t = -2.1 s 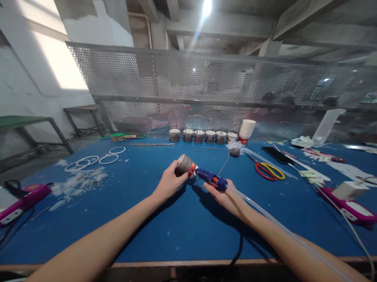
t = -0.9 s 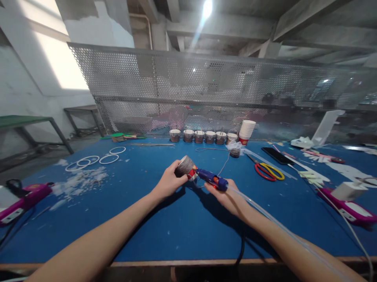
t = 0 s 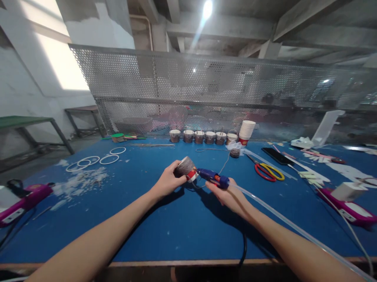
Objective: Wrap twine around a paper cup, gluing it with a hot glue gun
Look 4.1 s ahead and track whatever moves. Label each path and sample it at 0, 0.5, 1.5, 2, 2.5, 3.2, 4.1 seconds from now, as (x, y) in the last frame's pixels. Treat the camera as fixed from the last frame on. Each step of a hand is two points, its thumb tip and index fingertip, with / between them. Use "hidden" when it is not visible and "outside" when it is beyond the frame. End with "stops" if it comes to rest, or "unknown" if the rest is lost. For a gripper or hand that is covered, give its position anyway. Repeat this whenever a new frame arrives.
blue hot glue gun: (214, 178) (215, 176) (219, 167) (217, 175) (211, 179) (207, 187) (215, 170)
left hand: (187, 177)/(189, 170) (187, 178)/(188, 171) (185, 177)/(186, 166) (185, 175)/(181, 165) (184, 178)/(181, 168) (185, 178)/(182, 167) (192, 174)/(187, 167)
right hand: (205, 184)/(216, 194) (206, 182)/(215, 193) (216, 176)/(219, 181) (214, 184)/(217, 188) (209, 186)/(211, 188) (207, 192)/(209, 194) (207, 180)/(213, 179)

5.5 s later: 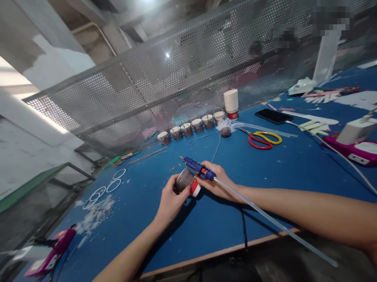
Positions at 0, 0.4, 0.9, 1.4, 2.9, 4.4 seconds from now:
red paper cup partly wrapped in twine: (187, 183) (187, 182) (188, 181) (190, 180) (172, 173) (176, 174)
blue hot glue gun: (200, 169) (200, 170) (199, 170) (201, 168) (210, 163) (205, 180)
loose strand of twine: (216, 150) (216, 150) (217, 149) (217, 149) (208, 154) (208, 154)
left hand: (190, 186)/(187, 180) (189, 186)/(186, 180) (182, 181)/(184, 184) (182, 181)/(184, 184) (175, 179)/(172, 179) (179, 183)/(177, 178)
right hand: (197, 178)/(199, 175) (197, 178)/(199, 176) (197, 178)/(199, 175) (198, 176)/(200, 174) (202, 169)/(208, 177) (200, 186)/(207, 190)

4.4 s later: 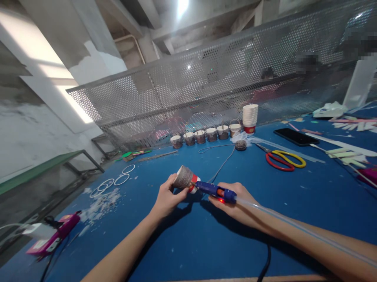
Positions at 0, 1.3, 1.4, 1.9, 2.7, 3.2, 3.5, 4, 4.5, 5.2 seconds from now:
red paper cup partly wrapped in twine: (187, 179) (187, 182) (187, 182) (187, 182) (196, 187) (201, 195) (202, 197) stops
blue hot glue gun: (217, 191) (218, 190) (218, 190) (220, 182) (219, 174) (221, 173) (221, 174) (221, 174) (221, 174) (220, 179)
loose strand of twine: (223, 164) (223, 164) (223, 164) (223, 164) (233, 157) stops
left hand: (189, 188)/(187, 183) (188, 191)/(188, 187) (187, 191)/(188, 188) (187, 192)/(188, 183) (195, 193)/(197, 183) (197, 193)/(195, 199) (202, 204)/(201, 198) (201, 202)/(199, 197) (199, 200)/(199, 191) (197, 203)/(200, 191)
right hand: (211, 196)/(218, 202) (211, 196)/(219, 202) (212, 196)/(219, 201) (214, 191)/(224, 198) (211, 189)/(210, 184) (213, 187)/(216, 188) (211, 186)/(213, 187) (213, 185)/(216, 188) (212, 186)/(215, 187) (212, 190)/(215, 190)

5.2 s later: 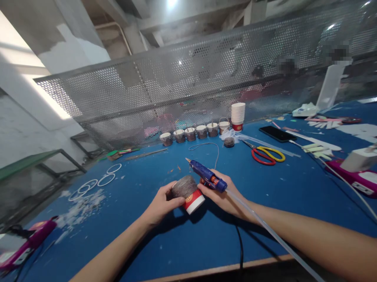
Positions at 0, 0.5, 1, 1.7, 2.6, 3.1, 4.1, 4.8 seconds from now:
red paper cup partly wrapped in twine: (188, 194) (188, 193) (187, 194) (192, 181) (182, 176) (177, 175) stops
blue hot glue gun: (208, 175) (208, 176) (207, 175) (210, 170) (206, 179) (205, 183) (206, 183) (208, 181)
left hand: (186, 199)/(189, 188) (180, 195)/(188, 186) (177, 196)/(181, 197) (182, 188)/(186, 182) (182, 187)/(180, 183) (179, 182)/(176, 184) (178, 184)/(177, 183) (177, 185)/(177, 181)
right hand: (201, 186)/(203, 187) (199, 186)/(203, 185) (198, 184)/(201, 184) (199, 184)/(201, 177) (200, 191)/(201, 186) (196, 191)/(208, 201) (198, 190)/(211, 200) (199, 189)/(213, 199)

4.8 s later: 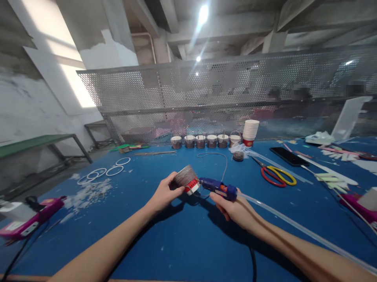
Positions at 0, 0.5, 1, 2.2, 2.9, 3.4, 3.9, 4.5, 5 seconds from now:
red paper cup partly wrapped in twine: (187, 179) (187, 180) (187, 180) (193, 179) (197, 187) (197, 192) stops
blue hot glue gun: (219, 189) (218, 189) (220, 186) (217, 179) (219, 180) (218, 182) stops
left hand: (185, 188)/(185, 183) (185, 188)/(186, 181) (184, 188)/(185, 179) (190, 187)/(188, 188) (194, 194)/(191, 194) (194, 197)/(191, 196) (194, 197)/(191, 196) (196, 195)/(189, 196) (192, 195)/(188, 196)
right hand: (208, 195)/(221, 209) (208, 195)/(223, 212) (210, 191)/(224, 210) (203, 194)/(209, 186) (209, 189)/(212, 190) stops

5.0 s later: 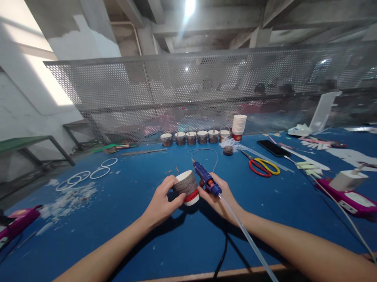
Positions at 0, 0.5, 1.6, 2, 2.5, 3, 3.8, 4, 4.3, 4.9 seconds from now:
red paper cup partly wrapped in twine: (187, 188) (187, 190) (186, 178) (182, 177) (180, 176) (176, 173) stops
blue hot glue gun: (207, 179) (207, 179) (204, 181) (210, 180) (205, 183) (208, 187) stops
loose strand of twine: (217, 158) (218, 158) (218, 158) (216, 158) (209, 162) stops
left hand: (183, 192)/(179, 194) (182, 190)/(180, 192) (183, 190)/(184, 180) (183, 186)/(178, 184) (181, 183)/(177, 184) (177, 181)/(173, 183) (178, 183)/(172, 186) stops
right hand: (199, 188)/(203, 186) (199, 187)/(204, 188) (200, 189)/(198, 184) (199, 188)/(202, 186) (195, 193)/(200, 191) (198, 192)/(208, 201) (197, 194)/(206, 202) stops

